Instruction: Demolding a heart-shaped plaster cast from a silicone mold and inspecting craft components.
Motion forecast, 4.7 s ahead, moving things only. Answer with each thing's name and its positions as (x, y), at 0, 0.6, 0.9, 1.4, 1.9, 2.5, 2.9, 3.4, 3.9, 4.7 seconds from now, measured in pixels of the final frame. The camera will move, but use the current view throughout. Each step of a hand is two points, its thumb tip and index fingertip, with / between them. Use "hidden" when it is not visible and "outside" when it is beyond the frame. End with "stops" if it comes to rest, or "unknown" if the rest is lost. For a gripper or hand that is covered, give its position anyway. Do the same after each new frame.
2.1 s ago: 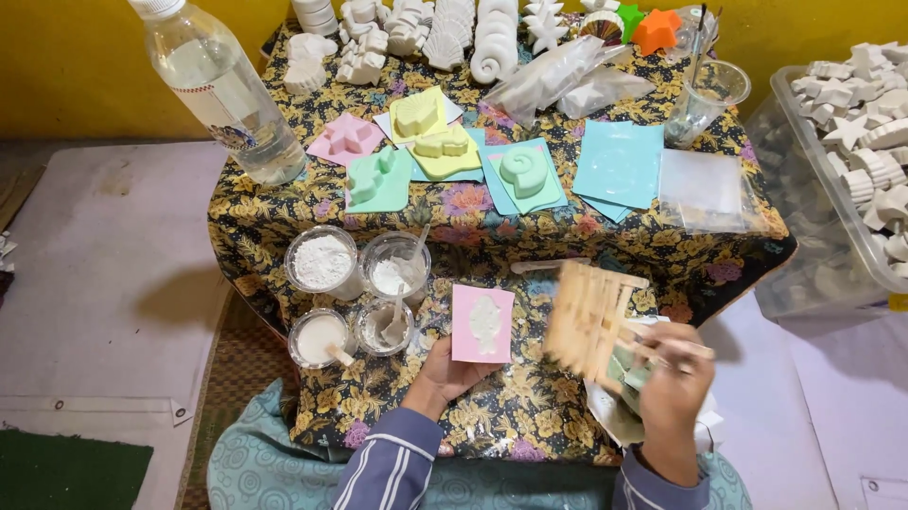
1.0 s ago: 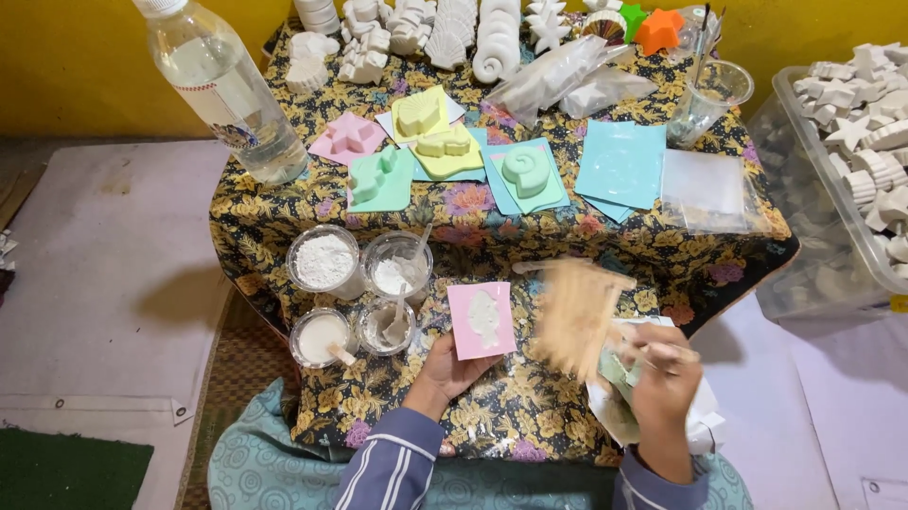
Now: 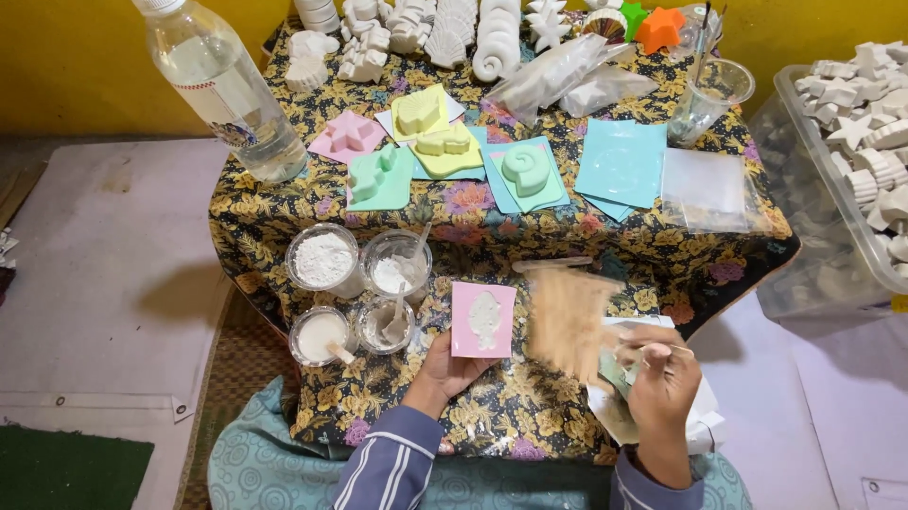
popsicle-stick hand fan: (573, 324) (553, 350) (578, 413) (569, 397) (566, 340) (571, 388) (580, 317) (576, 335) (605, 392) (616, 402)
right hand: (662, 344)/(643, 352) (656, 350)/(646, 353) (693, 361)/(655, 366) (683, 354)/(674, 360) (681, 354)/(665, 360) (689, 356)/(665, 367) (649, 347)/(645, 346) (704, 345)/(679, 349) (719, 355)/(683, 364) (697, 348)/(679, 360)

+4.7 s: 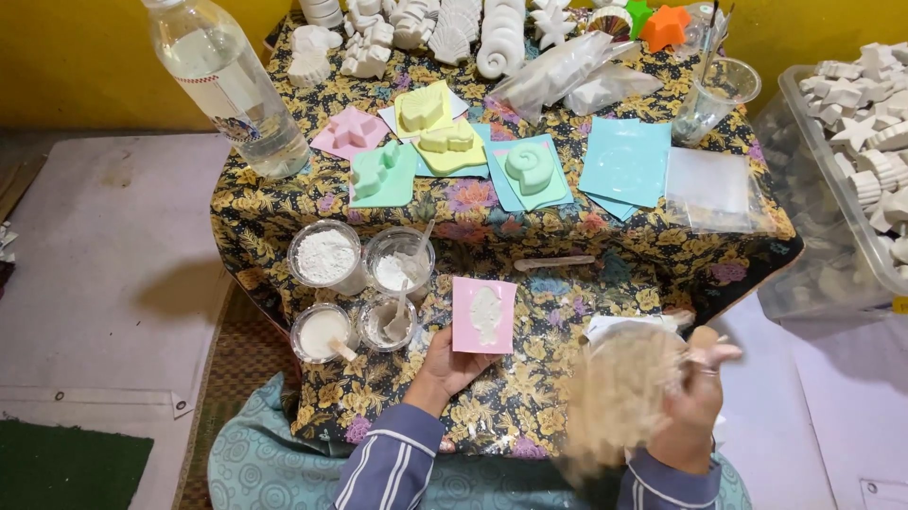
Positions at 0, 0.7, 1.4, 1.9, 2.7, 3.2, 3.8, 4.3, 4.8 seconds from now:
popsicle-stick hand fan: (619, 401) (587, 319) (603, 376) (626, 399) (597, 406) (619, 423) (568, 349) (627, 413) (657, 420)
right hand: (700, 347)/(683, 359) (676, 341)/(658, 341) (715, 356)/(680, 335) (701, 353)/(698, 357) (691, 355)/(666, 366) (698, 358)/(674, 374) (692, 352)/(665, 352) (709, 357)/(685, 369) (755, 357)/(711, 369)

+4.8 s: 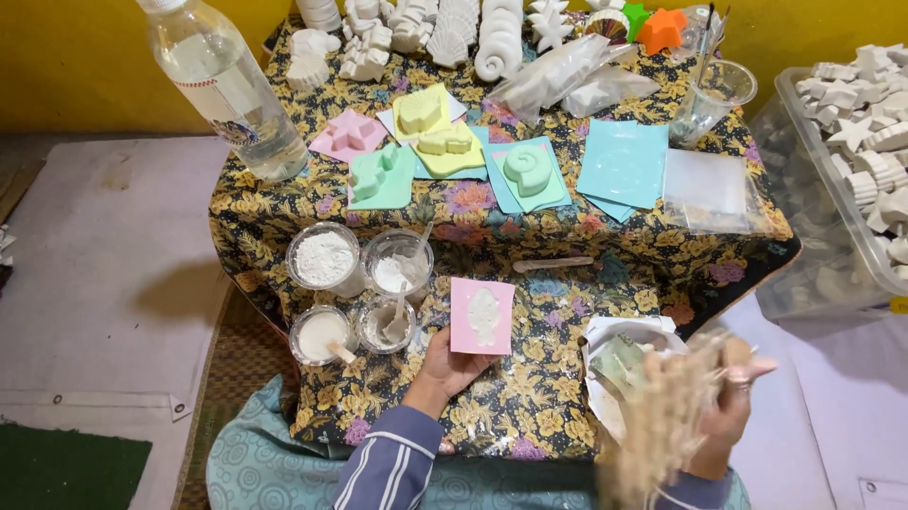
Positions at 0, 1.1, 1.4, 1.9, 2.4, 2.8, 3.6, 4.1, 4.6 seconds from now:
popsicle-stick hand fan: (658, 422) (660, 430) (682, 422) (589, 420) (588, 348) (619, 434) (668, 433) (566, 401) (594, 341)
right hand: (756, 359)/(713, 371) (680, 379)/(696, 376) (720, 357)/(705, 372) (693, 368)/(688, 377) (700, 351)/(689, 360) (722, 367)/(693, 383) (683, 392)/(698, 387) (678, 364)/(661, 376) (713, 353)/(691, 361)

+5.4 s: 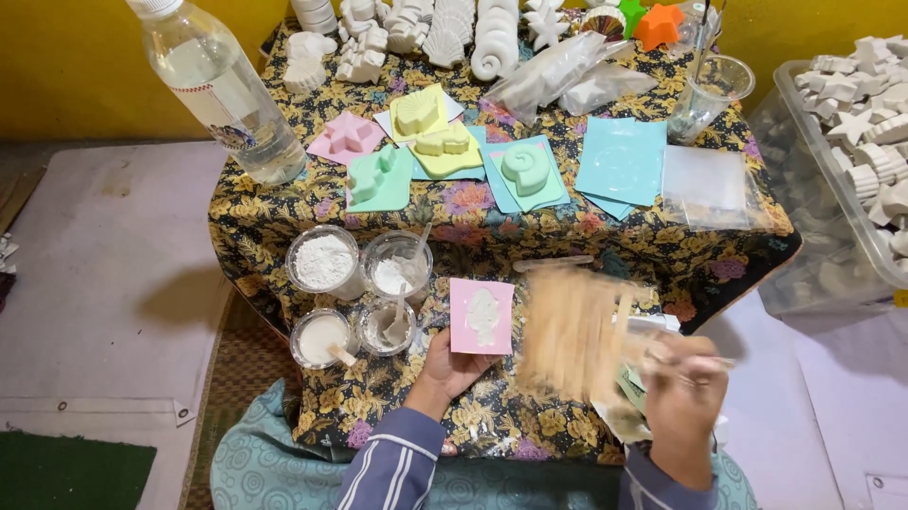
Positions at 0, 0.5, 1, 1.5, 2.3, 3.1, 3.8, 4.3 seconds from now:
popsicle-stick hand fan: (580, 334) (586, 315) (591, 317) (574, 340) (642, 421) (568, 346) (696, 380) (674, 369)
right hand: (688, 350)/(666, 353) (663, 353)/(639, 352) (667, 348)/(659, 356) (669, 366)/(677, 347) (716, 348)/(691, 370) (691, 348)/(666, 350) (804, 364)/(782, 359) (742, 342)/(761, 332)

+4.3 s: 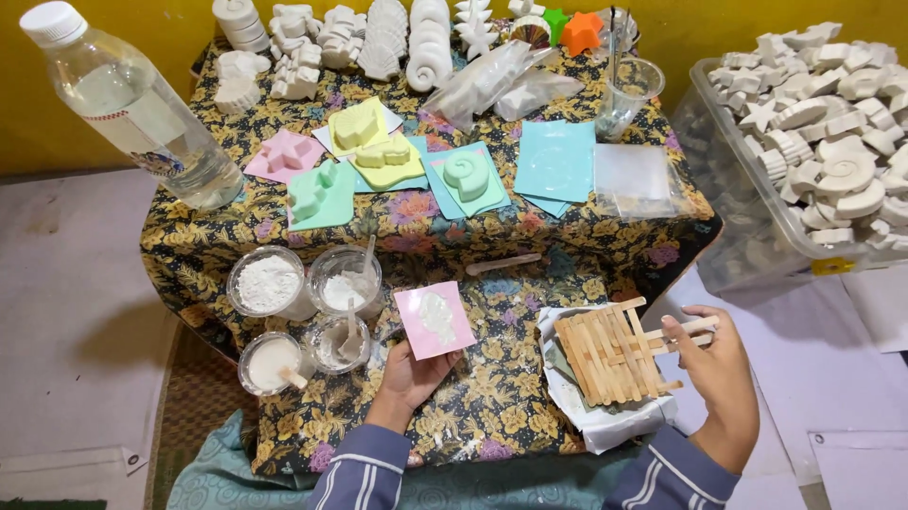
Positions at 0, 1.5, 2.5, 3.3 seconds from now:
pink silicone fish mold: (434, 319) (437, 328) hidden (482, 382)
light blue backing sheet: (556, 160) (479, 243) (449, 332) (512, 414)
left hand: (423, 335)/(443, 318) (415, 340)/(438, 325) (442, 335)/(458, 340) (465, 371)/(469, 380)
right hand: (670, 322)/(687, 310) (494, 275)/(484, 261) (445, 368)/(431, 322) (523, 387)/(495, 368)

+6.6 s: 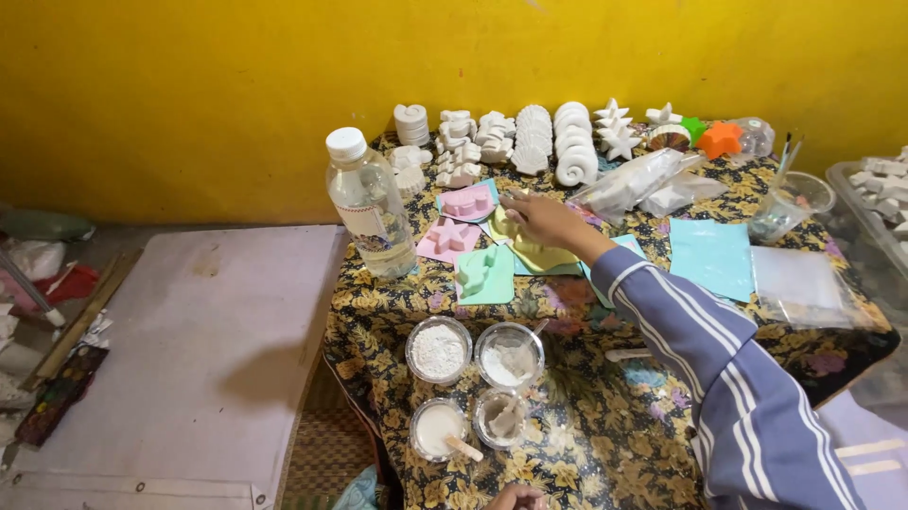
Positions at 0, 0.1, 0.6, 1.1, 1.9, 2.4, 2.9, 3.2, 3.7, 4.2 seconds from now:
green spiral shell mold with blue backing: (613, 264) (613, 264) (613, 264) (613, 264) (613, 264) (613, 264) (613, 264) (629, 267) (632, 269) (644, 333)
left hand: outside/(540, 491) (541, 507)/(544, 494) (545, 503)/(541, 500) (542, 496)/(541, 497) (549, 507)/(545, 499) (542, 498)/(542, 498) (541, 498)/(542, 494) (543, 499)/(544, 495) (545, 499)/(545, 499) (562, 505)/(563, 496)
right hand: (513, 215)/(498, 200) (516, 216)/(509, 193) (533, 265)/(530, 225) (560, 250)/(555, 230) (608, 268)/(636, 251) (606, 300)/(630, 251) (626, 246)/(654, 212) (622, 259)/(656, 260) (620, 265)/(648, 251) (654, 335)/(663, 306)

